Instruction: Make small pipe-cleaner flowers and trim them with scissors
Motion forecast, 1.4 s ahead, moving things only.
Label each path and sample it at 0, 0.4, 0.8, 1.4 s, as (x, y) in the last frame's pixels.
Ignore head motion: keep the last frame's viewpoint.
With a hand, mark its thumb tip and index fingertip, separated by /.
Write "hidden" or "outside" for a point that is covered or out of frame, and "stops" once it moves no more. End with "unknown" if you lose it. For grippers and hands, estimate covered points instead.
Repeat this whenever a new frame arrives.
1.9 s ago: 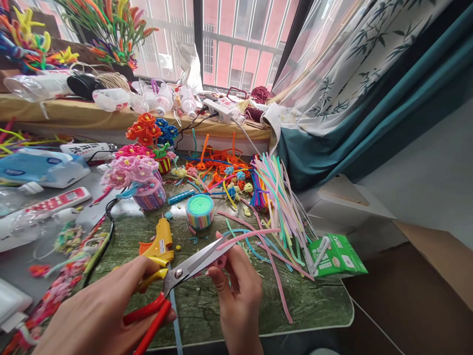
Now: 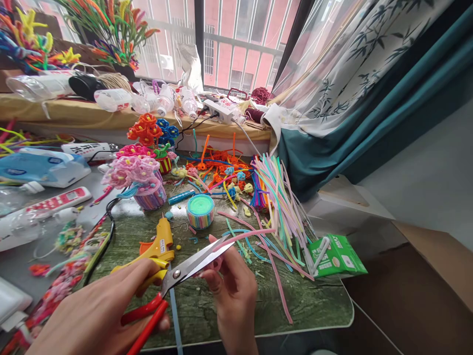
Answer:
left hand: (165, 285)/(170, 260) (143, 298)/(155, 275) (139, 300)/(155, 275) (148, 300)/(160, 268)
right hand: (205, 271)/(199, 265) (204, 271)/(201, 253) (207, 270)/(201, 266) (205, 272)/(198, 260)

